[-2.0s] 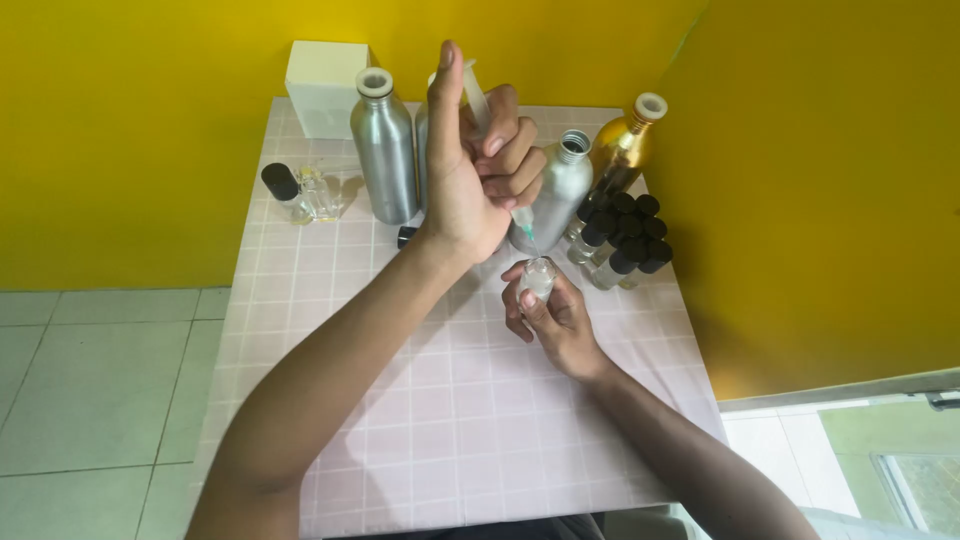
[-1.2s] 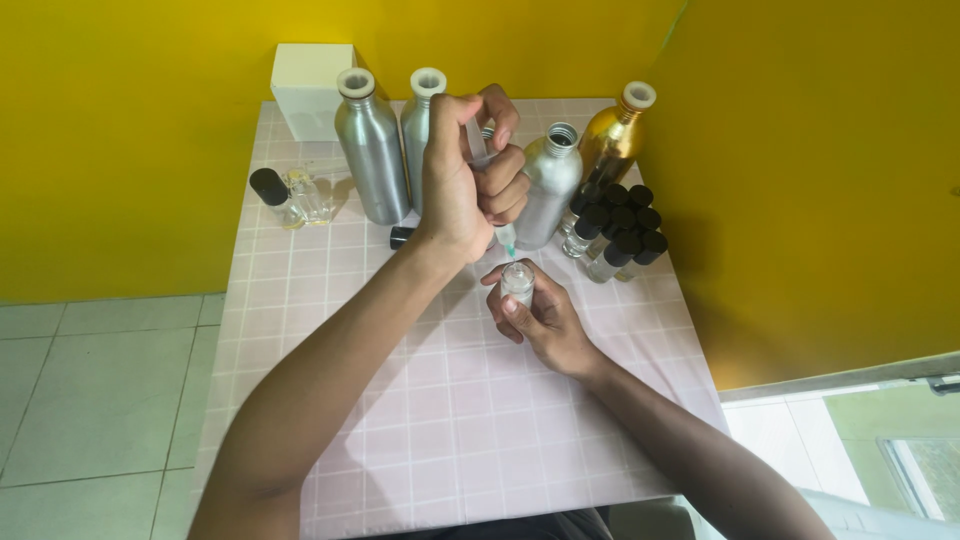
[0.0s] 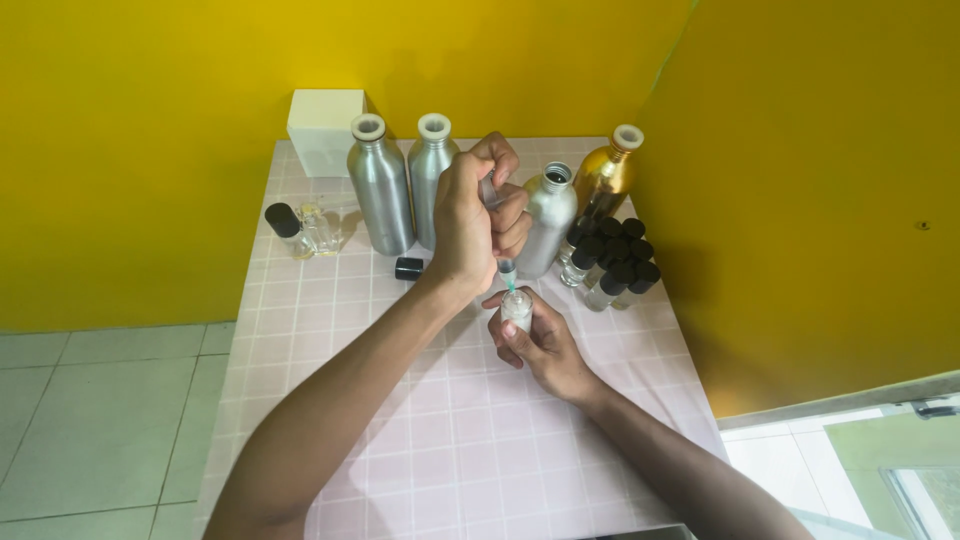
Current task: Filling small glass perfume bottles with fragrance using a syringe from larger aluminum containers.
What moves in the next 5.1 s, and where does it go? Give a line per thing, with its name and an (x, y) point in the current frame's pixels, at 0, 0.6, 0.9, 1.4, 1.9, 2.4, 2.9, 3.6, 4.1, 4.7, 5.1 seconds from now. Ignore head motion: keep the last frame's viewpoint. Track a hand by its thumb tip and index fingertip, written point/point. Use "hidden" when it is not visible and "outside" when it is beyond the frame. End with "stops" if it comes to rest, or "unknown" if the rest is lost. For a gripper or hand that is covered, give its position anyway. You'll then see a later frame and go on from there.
plastic syringe with green needle hub: (497, 225) (506, 232) (514, 232) (545, 230) (532, 224) (529, 221) (520, 217) (503, 228) (530, 224) (449, 93) (483, 103)
small uncapped glass perfume bottle: (516, 310) (515, 317) (516, 315) (516, 313) (510, 321) stops
left hand: (490, 161)/(495, 178) (503, 171)/(507, 176) (524, 169)/(534, 195) (562, 181)/(585, 207) (541, 161)/(587, 175) (540, 159)/(573, 193) (521, 154)/(566, 195) (511, 170)/(529, 178) (539, 167)/(565, 179) (425, 55)/(474, 64) (491, 84)/(508, 93)
right hand: (507, 323)/(487, 303) (506, 327)/(486, 308) (508, 325)/(487, 306) (515, 320)/(484, 304) (505, 333)/(478, 314) (504, 337)/(479, 314) (497, 345)/(474, 321) (499, 342)/(476, 320) (504, 336)/(479, 315) (493, 341)/(478, 324) (492, 336)/(477, 323)

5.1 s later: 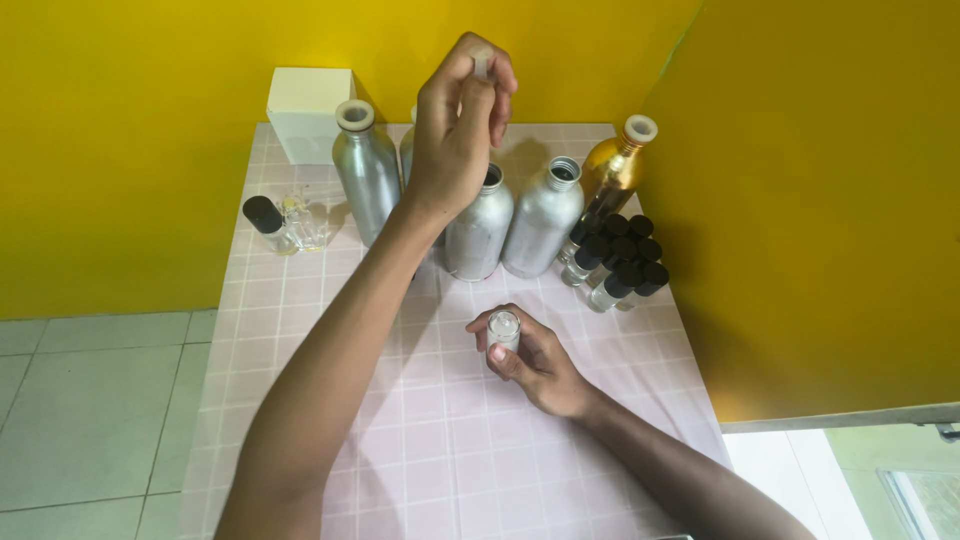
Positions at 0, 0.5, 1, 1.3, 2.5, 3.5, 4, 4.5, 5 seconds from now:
plastic syringe with green needle hub: (483, 102) (495, 128) (492, 125) (491, 122) (483, 121) (300, 111) (444, 244) (469, 256) (462, 263)
left hand: (493, 82)/(511, 92) (501, 106)/(528, 111) (504, 98)/(519, 111) (493, 93)/(524, 112) (483, 90)/(512, 111) (228, 96)/(332, 85) (404, 163)/(451, 239) (454, 183)/(487, 235) (454, 196)/(463, 219)

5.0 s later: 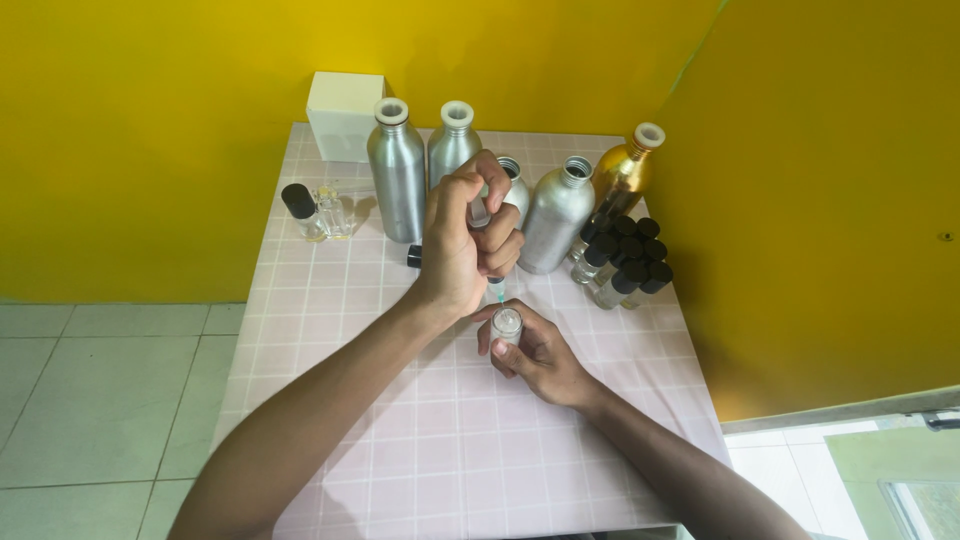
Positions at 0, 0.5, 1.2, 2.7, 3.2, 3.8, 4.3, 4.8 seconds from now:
plastic syringe with green needle hub: (486, 240) (491, 243) (526, 249) (546, 257) (544, 251) (505, 229) (502, 238) (524, 258)
left hand: (482, 177)/(489, 199) (493, 189)/(495, 202) (532, 217)/(540, 222) (566, 220)/(591, 238) (557, 211)/(592, 228) (493, 162)/(527, 229) (506, 185)/(521, 204) (547, 256)/(570, 256)
right hand: (497, 342)/(476, 317) (497, 341)/(478, 318) (507, 331)/(493, 326) (497, 342)/(485, 337) (497, 348)/(480, 337) (498, 347)/(479, 332) (496, 348)/(473, 325) (489, 339)/(486, 314)

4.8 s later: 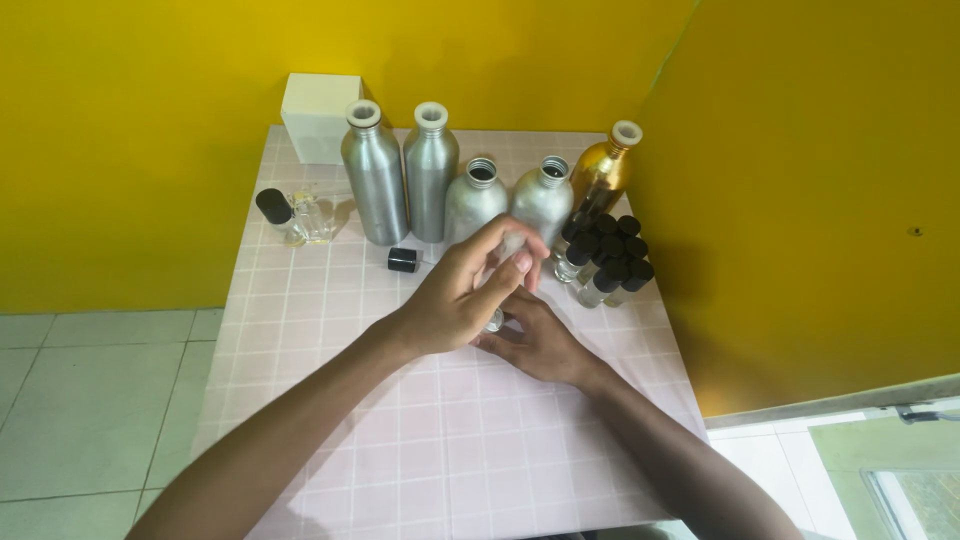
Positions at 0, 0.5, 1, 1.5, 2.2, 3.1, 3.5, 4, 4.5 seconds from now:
plastic syringe with green needle hub: (502, 264) (491, 305) (492, 301) (490, 267) (497, 239) (495, 123) (484, 130) stops
small uncapped glass perfume bottle: (492, 320) (482, 328) (465, 322) (472, 323) (468, 321) stops
left hand: (525, 261)/(549, 259) (508, 322)/(505, 307) (499, 327)/(491, 311) (486, 344)/(473, 313) (485, 336)/(474, 312) stops
right hand: (476, 344)/(472, 319) (475, 352)/(474, 309) (498, 302)/(481, 278) (514, 229)/(482, 237) (519, 201)/(485, 211) (514, 86)/(488, 96) (492, 92)/(464, 94) (492, 92)/(461, 102) (486, 87)/(459, 105)

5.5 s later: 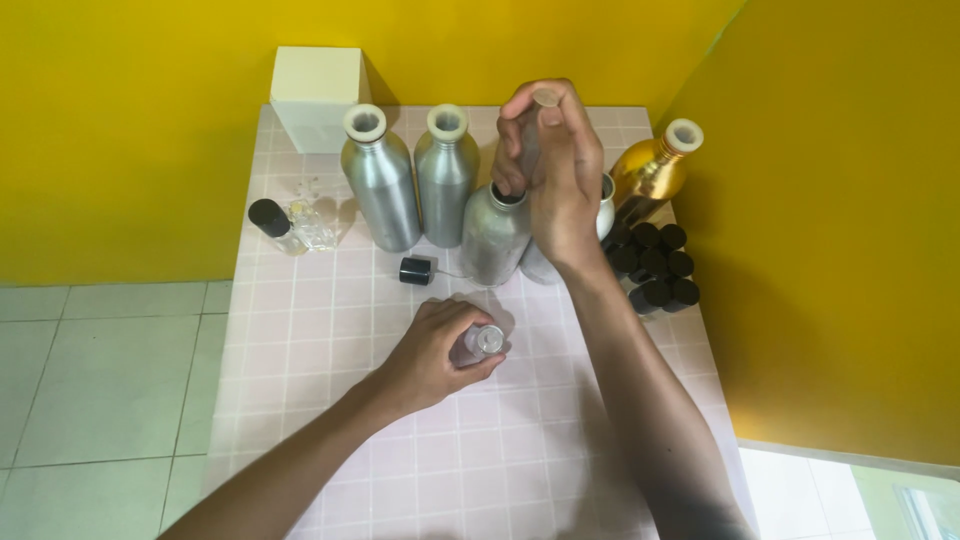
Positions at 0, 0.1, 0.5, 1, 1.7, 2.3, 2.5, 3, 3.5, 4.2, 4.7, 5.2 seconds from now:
plastic syringe with green needle hub: (530, 145) (534, 148) (533, 158) (524, 151) (521, 148) (521, 166) (540, 164) (604, 166) (684, 197) (571, 275) (568, 287) (553, 298)
small uncapped glass perfume bottle: (482, 343) (481, 343) (483, 347) (483, 347) (482, 340) (479, 363) (483, 360) (481, 359) (478, 357) (481, 353) (485, 357) (489, 359)
left hand: (498, 362)/(489, 334) (499, 362)/(490, 334) (499, 367)/(495, 338) (502, 364)/(495, 332) (502, 359)/(493, 332) (499, 385)/(490, 356) (503, 384)/(494, 348) (499, 381)/(490, 349) (501, 384)/(484, 356) (503, 379)/(489, 341) (505, 382)/(493, 344) (508, 385)/(496, 348)
right hand: (551, 112)/(510, 111) (552, 117)/(522, 108) (549, 137)/(524, 142) (546, 113)/(505, 121) (563, 85)/(495, 104) (555, 118)/(503, 120) (578, 125)/(519, 100) (687, 142)/(613, 152) (872, 179)/(741, 199) (633, 219)/(597, 270) (620, 238)/(592, 281) (598, 245)/(571, 258)

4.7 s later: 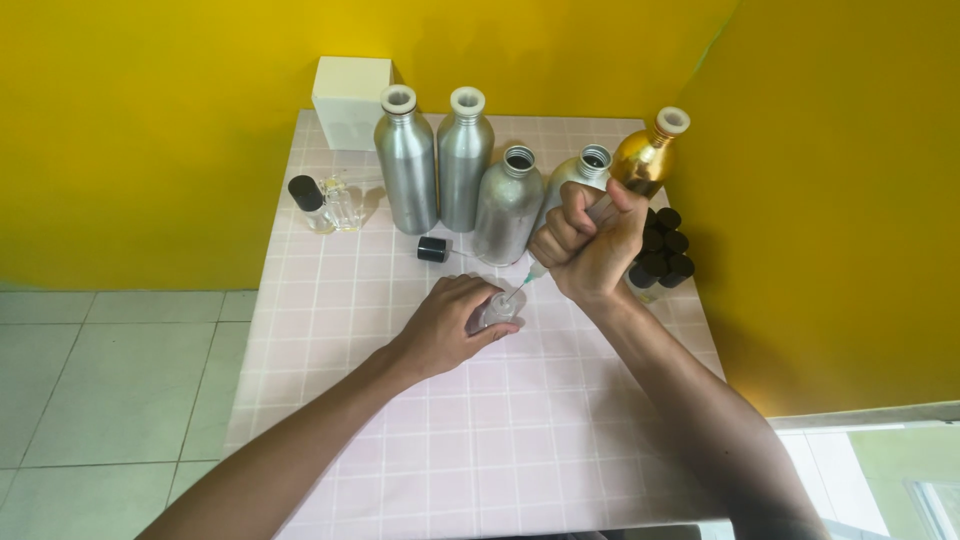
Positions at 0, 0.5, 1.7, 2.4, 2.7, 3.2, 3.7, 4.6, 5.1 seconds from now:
plastic syringe with green needle hub: (578, 233) (564, 241) (585, 241) (550, 224) (544, 219) (578, 132) (550, 96) (527, 118) (530, 125)
small uncapped glass perfume bottle: (498, 309) (502, 311) (497, 324) (496, 318) (495, 322) (488, 321) (481, 309) stops
left hand: (518, 331)/(506, 299) (520, 334)/(509, 302) (494, 300)/(520, 309) (490, 294)/(513, 308) (489, 294)/(512, 315) (492, 297)/(507, 320) (479, 286)/(498, 307) stops
right hand: (625, 182)/(599, 229) (605, 188)/(580, 204) (631, 196)/(617, 190) (582, 205)/(564, 190) (568, 186)/(546, 181) (616, 91)/(583, 97) (572, 74)/(555, 59) (535, 84)/(509, 89) (540, 111)/(512, 109)

